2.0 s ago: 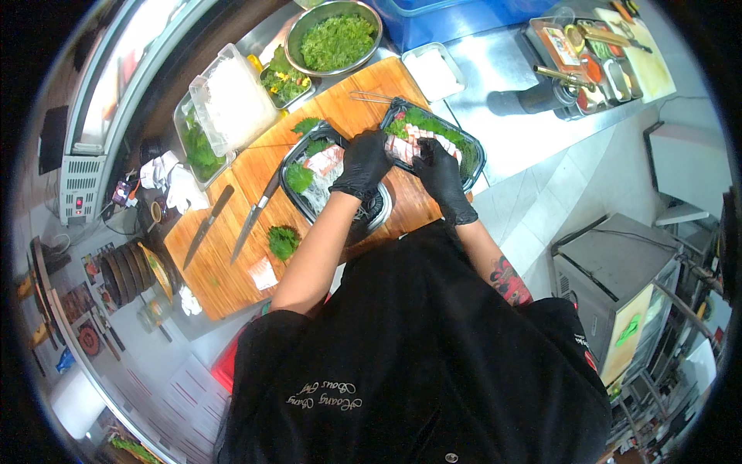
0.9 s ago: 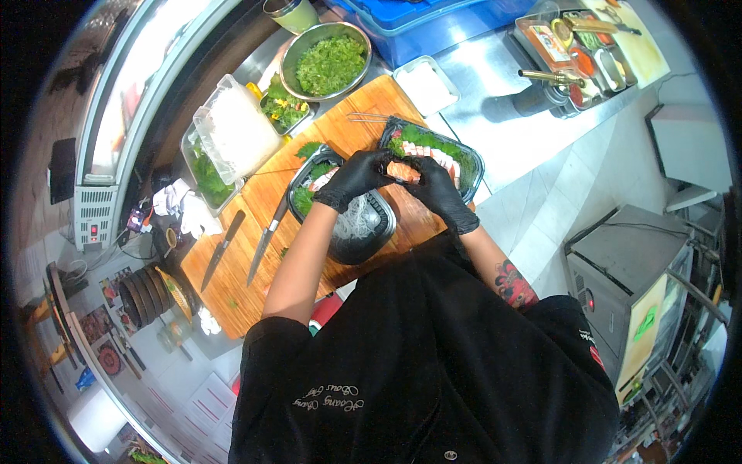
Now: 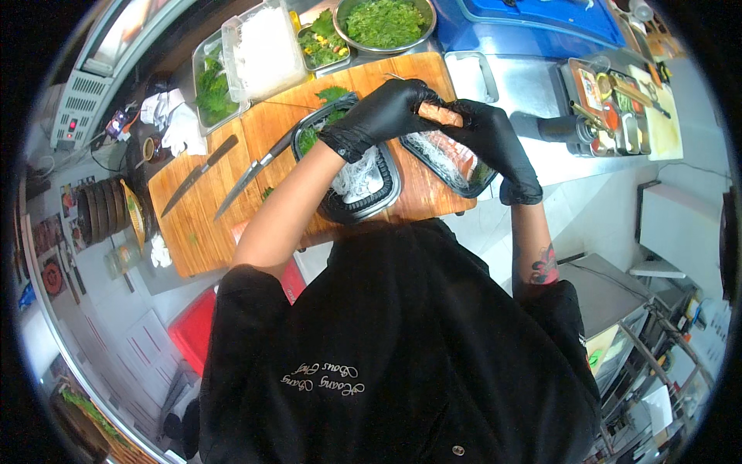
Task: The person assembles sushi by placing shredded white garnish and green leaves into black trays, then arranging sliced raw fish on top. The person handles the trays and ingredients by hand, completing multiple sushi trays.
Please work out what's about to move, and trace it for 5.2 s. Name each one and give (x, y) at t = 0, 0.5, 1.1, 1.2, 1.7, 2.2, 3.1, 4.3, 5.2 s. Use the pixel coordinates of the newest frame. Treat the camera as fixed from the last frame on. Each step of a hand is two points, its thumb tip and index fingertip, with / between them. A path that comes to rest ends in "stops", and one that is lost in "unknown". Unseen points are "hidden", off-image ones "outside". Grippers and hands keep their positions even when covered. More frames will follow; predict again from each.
small stack of raw fish slices: (441, 114) (442, 136) (399, 196) (365, 213) (230, 262) (227, 235) (219, 245) (203, 255) (203, 256)
left hand: (439, 124)/(440, 106) (445, 151)/(446, 132) (394, 211)/(392, 193) (365, 231)/(363, 213) (226, 273)/(232, 264) (220, 239)/(213, 228) (220, 259)/(212, 248) (190, 239)/(187, 231) (222, 250)/(223, 245)
right hand: (448, 131)/(447, 110) (448, 149)/(451, 136) (411, 210)/(411, 192) (376, 223)/(372, 201) (234, 267)/(235, 259) (214, 233)/(215, 218) (237, 253)/(238, 248) (184, 236)/(181, 226) (226, 248)/(220, 237)

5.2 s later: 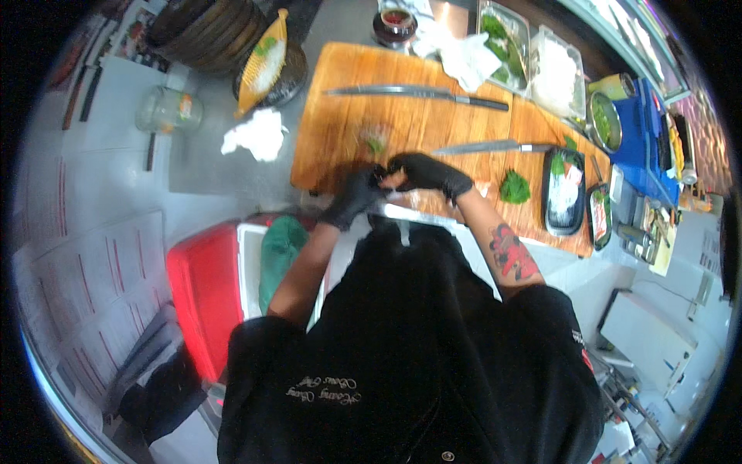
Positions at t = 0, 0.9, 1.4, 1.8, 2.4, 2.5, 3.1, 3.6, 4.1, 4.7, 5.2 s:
small stack of raw fish slices: (392, 180) (392, 182) (389, 179) (387, 171) (385, 171) (398, 165) (562, 169) (571, 171) stops
left hand: (394, 186)/(386, 181) (389, 190)/(384, 178) (381, 191)/(376, 172) (382, 177)/(383, 166) (377, 179)/(374, 167) (391, 175)/(386, 159) (547, 173)/(550, 162) (554, 175)/(554, 157) (550, 173)/(551, 162) (549, 171)/(554, 154) (549, 170)/(550, 161)
right hand: (396, 187)/(389, 170) (399, 189)/(389, 174) (400, 188)/(396, 156) (391, 179)/(386, 157) (378, 172)/(378, 163) (387, 169)/(387, 160) (542, 175)/(546, 159) (557, 176)/(560, 160) (550, 193)/(552, 186) (561, 188)/(562, 178) (562, 180)/(560, 174)

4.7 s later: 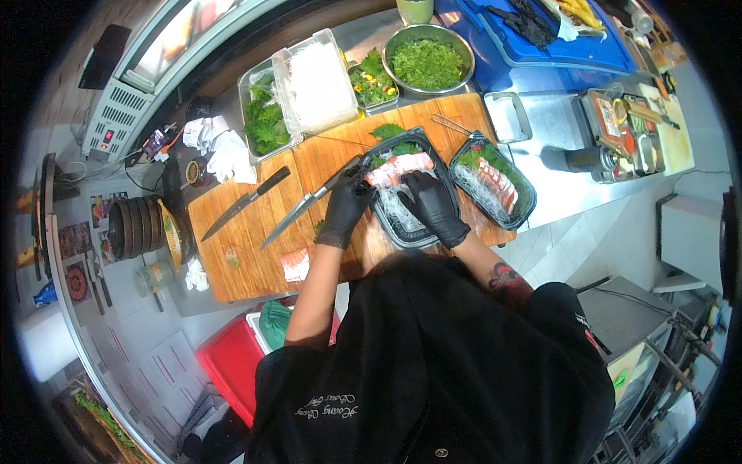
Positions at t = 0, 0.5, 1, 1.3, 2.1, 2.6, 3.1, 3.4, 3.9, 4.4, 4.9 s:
dark green shiso leaf: hidden hidden hidden hidden hidden hidden hidden hidden hidden (534, 196) (431, 220)
small green garnish sprig: (470, 159) (470, 159) (470, 159) (470, 159) (470, 159) (470, 159) (465, 160) (462, 161) (462, 182) (463, 174) (463, 174)
left hand: (375, 186)/(369, 165) (379, 183)/(380, 171) (377, 167)/(378, 166) (369, 158)/(376, 159) (369, 190)/(361, 167) (389, 216)/(387, 195) (472, 174)/(484, 157) (457, 168)/(466, 155) (454, 185)/(465, 175) (405, 198)/(408, 180) (414, 235)/(408, 212)
right hand: (403, 193)/(404, 179) (397, 185)/(399, 176) (386, 187)/(389, 172) (380, 181)/(379, 168) (521, 177)/(521, 169) (508, 165)/(509, 157) (515, 204)/(523, 191) (513, 204)/(521, 188) (515, 194)/(523, 189) (536, 204)/(533, 196) (439, 220)/(427, 206)

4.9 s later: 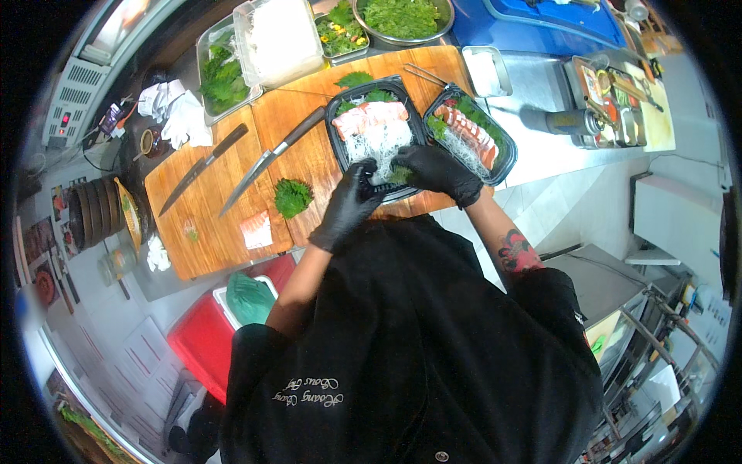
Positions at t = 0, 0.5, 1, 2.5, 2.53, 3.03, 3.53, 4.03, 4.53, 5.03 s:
small bright green shiso leaf: hidden hidden hidden (377, 183) (377, 183) (386, 182) (376, 184) (383, 184) (289, 185) (265, 183)
left hand: (383, 191)/(375, 166) (395, 183)/(398, 169) (365, 199)/(366, 187) (375, 189)/(372, 166) (373, 189)/(371, 166) (372, 186)/(376, 177) (326, 176)/(322, 161) (378, 181)/(378, 172) (279, 190)/(277, 178) (366, 160)/(369, 146)
right hand: (409, 175)/(396, 160) (505, 158)/(510, 146) (492, 160)/(501, 156) (455, 160)/(456, 148) (465, 158)/(467, 146) (488, 156)/(494, 147) (424, 181)/(418, 162) (430, 179)/(425, 163) (403, 185)/(398, 172) (389, 155)/(385, 143)

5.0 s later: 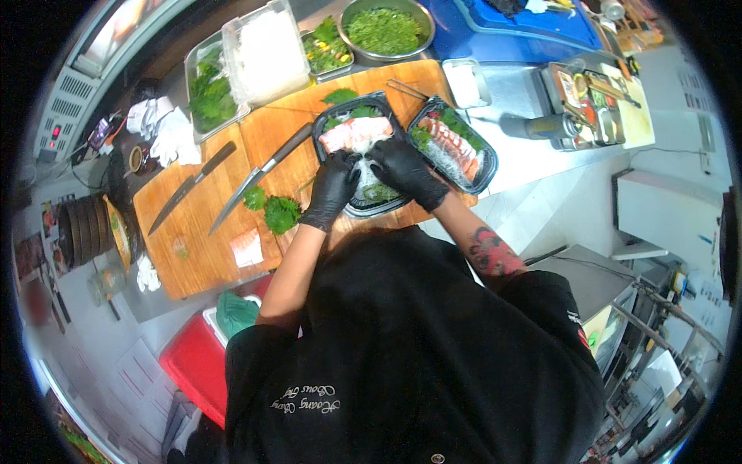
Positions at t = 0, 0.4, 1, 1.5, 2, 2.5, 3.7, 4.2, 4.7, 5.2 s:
small bright green shiso leaf: (255, 198) (255, 198) (255, 198) (255, 198) (255, 198) (255, 198) (255, 198) (255, 198) (252, 196) (376, 161)
pair of green shiso leaves: (282, 213) (282, 213) (282, 213) (282, 213) (287, 211) (284, 218) (356, 152) stops
left hand: (355, 174)/(358, 160) (319, 208)/(321, 196) (301, 217)/(296, 200) (249, 281)/(248, 274) (241, 259)/(240, 244) (281, 231)/(279, 207) (339, 158)/(331, 155) (261, 214)/(250, 211) (254, 205)/(246, 201) (366, 170)/(357, 158)
right hand: (377, 169)/(373, 158) (484, 141)/(487, 129) (419, 120)/(414, 113) (223, 125)/(224, 119) (302, 211)/(303, 199) (309, 228)/(308, 218) (375, 149)/(374, 140) (385, 147)/(388, 137) (392, 200)/(384, 185) (387, 163)/(386, 159)

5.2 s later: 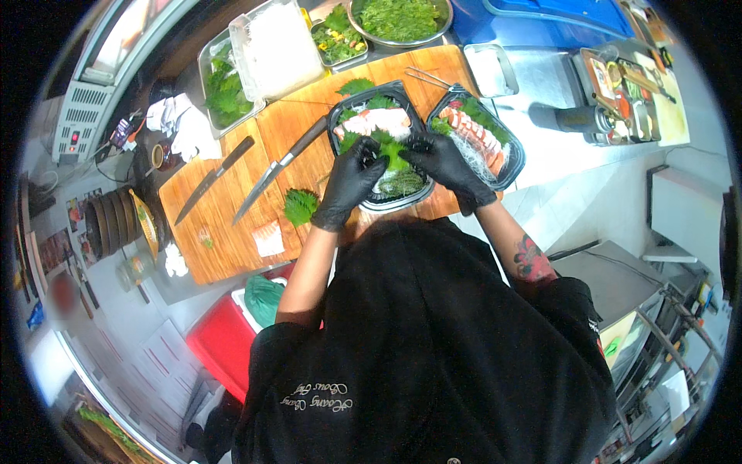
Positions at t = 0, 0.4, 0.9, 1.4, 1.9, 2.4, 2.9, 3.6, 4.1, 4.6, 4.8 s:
small bright green shiso leaf: (392, 155) (375, 145) stops
row of pink-white raw fish slices: (479, 136) (479, 136) (479, 136) (479, 150) (480, 149) (475, 146) (473, 144) (467, 144) (457, 131) (459, 131) (467, 133)
left hand: (382, 164)/(373, 152) (389, 165)/(392, 151) (392, 153)/(402, 144) (478, 151)/(492, 135) (485, 156)/(494, 139) (468, 147)/(483, 134) (463, 166)/(474, 155) (465, 143)/(472, 130) (450, 158)/(462, 145) (453, 152)/(463, 141) (460, 151)/(468, 141)
right hand: (404, 157)/(404, 152) (406, 134)/(410, 135) (443, 152)/(447, 146) (500, 165)/(503, 152) (492, 156)/(503, 145) (484, 157)/(495, 139) (484, 158)/(487, 138) (470, 152)/(479, 130) (461, 149)/(467, 135) (472, 146)/(473, 134) (477, 145)/(477, 133)

